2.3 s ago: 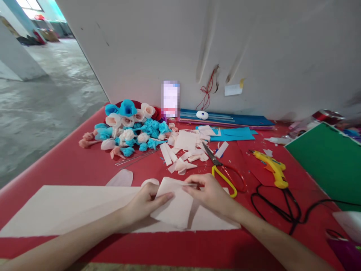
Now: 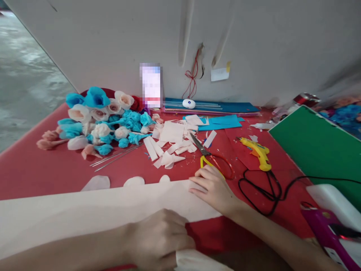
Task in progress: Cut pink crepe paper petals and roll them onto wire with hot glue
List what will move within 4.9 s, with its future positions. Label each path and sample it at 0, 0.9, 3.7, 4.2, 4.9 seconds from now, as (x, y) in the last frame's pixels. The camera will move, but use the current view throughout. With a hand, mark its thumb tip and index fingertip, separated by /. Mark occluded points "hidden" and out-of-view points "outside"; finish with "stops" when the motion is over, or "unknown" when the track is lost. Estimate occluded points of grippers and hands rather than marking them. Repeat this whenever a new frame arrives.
folded pale pink crepe paper: (200, 263) (203, 262) (212, 176) (212, 173) (213, 198)
right hand: (190, 188)/(190, 183) (190, 213)/(190, 211) (228, 158)/(224, 159) (228, 157)/(225, 159) (243, 183)/(247, 199)

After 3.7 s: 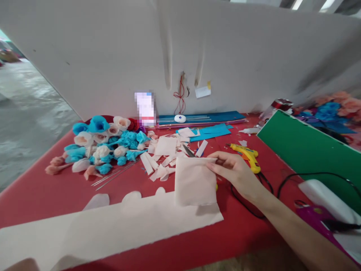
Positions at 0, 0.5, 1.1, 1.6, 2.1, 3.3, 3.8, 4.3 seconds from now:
folded pale pink crepe paper: (195, 181) (195, 178) (192, 199) (186, 191) (183, 176) (187, 187) (187, 189) (174, 169)
right hand: (207, 164)/(205, 165) (207, 163)/(206, 165) (214, 183)/(218, 196) (197, 182)/(198, 185) (192, 173)/(190, 178) unknown

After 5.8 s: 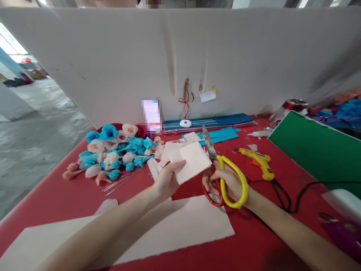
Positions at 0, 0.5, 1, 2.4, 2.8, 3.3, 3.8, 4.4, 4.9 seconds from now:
folded pale pink crepe paper: (192, 162) (187, 163) (179, 156) (188, 155) (167, 139) (178, 149) (177, 148) (180, 152) (181, 153)
scissors with yellow and red handles: (215, 159) (208, 162) (215, 156) (227, 157) (209, 168) (207, 172) stops
left hand: (187, 161)/(191, 155) (184, 162)/(189, 156) (177, 156)/(176, 157) (190, 160)/(187, 160) (172, 144)/(172, 142) (183, 153)/(182, 150) (182, 152)/(180, 147) (184, 155)/(182, 152) (186, 157)/(184, 153)
right hand: (211, 179)/(213, 179) (204, 175)/(208, 184) (208, 159)/(203, 159) (215, 153)/(214, 155) (207, 177)/(201, 174) (205, 178)/(202, 180) (201, 174)/(203, 184) (205, 179)/(201, 184) (199, 178)/(203, 188)

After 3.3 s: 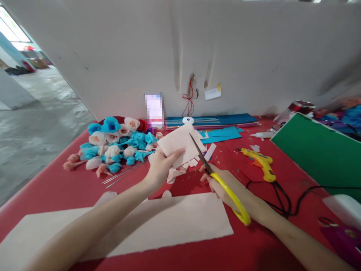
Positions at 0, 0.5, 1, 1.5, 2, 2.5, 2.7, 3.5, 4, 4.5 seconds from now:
folded pale pink crepe paper: (180, 145) (180, 145) (183, 148) (184, 150) (186, 155) (186, 157) (185, 155) (196, 164) (194, 166) (178, 150)
scissors with yellow and red handles: (209, 170) (210, 169) (208, 169) (209, 170) (208, 169) (210, 168) (215, 161) (228, 163) (228, 169) (221, 172)
left hand: (186, 150)/(185, 147) (185, 148)/(183, 144) (187, 152)/(185, 148) (189, 154)/(186, 150) (194, 160)/(190, 159) (194, 162)/(193, 162) (193, 158)/(191, 158) (198, 171)/(198, 177) (200, 173)/(196, 189) (187, 155)/(187, 171)
right hand: (206, 176)/(203, 177) (203, 172)/(205, 182) (207, 177)/(203, 182) (201, 175)/(205, 186) (203, 176)/(202, 186) (202, 171)/(208, 187) (204, 163)/(204, 171) (205, 170)/(208, 166) (202, 176)/(201, 164) unknown

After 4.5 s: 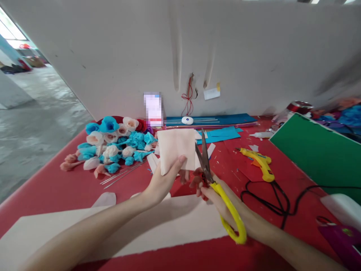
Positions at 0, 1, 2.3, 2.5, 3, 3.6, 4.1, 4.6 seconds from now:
scissors with yellow and red handles: (221, 172) (208, 177) (211, 173) (209, 174) (209, 174) (213, 170) (214, 169) (218, 161)
left hand: (186, 155)/(187, 172) (193, 165)/(193, 176) (184, 154)/(183, 163) (182, 154)/(182, 165) (186, 159)/(186, 166) (185, 161)/(185, 166) (181, 154)/(166, 172) (180, 154)/(176, 168)

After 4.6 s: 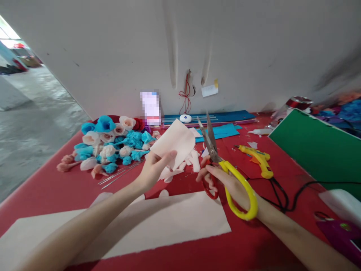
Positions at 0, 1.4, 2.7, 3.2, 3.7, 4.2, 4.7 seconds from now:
folded pale pink crepe paper: (174, 145) (199, 173) (199, 184) (191, 164) (180, 150) stops
scissors with yellow and red handles: (215, 159) (242, 148) (235, 153) (243, 145) (208, 169) stops
left hand: (177, 153)/(173, 167) (195, 174)/(189, 182) (201, 185)/(198, 203) (194, 168)/(194, 186) (184, 153)/(184, 169) (180, 154)/(180, 170) (183, 155)/(184, 170)
right hand: (205, 164)/(204, 170) (221, 154)/(222, 151) (209, 162)/(218, 157) (218, 156)/(221, 149) (207, 181)/(199, 178) (206, 182)/(200, 178) (203, 174)/(199, 174)

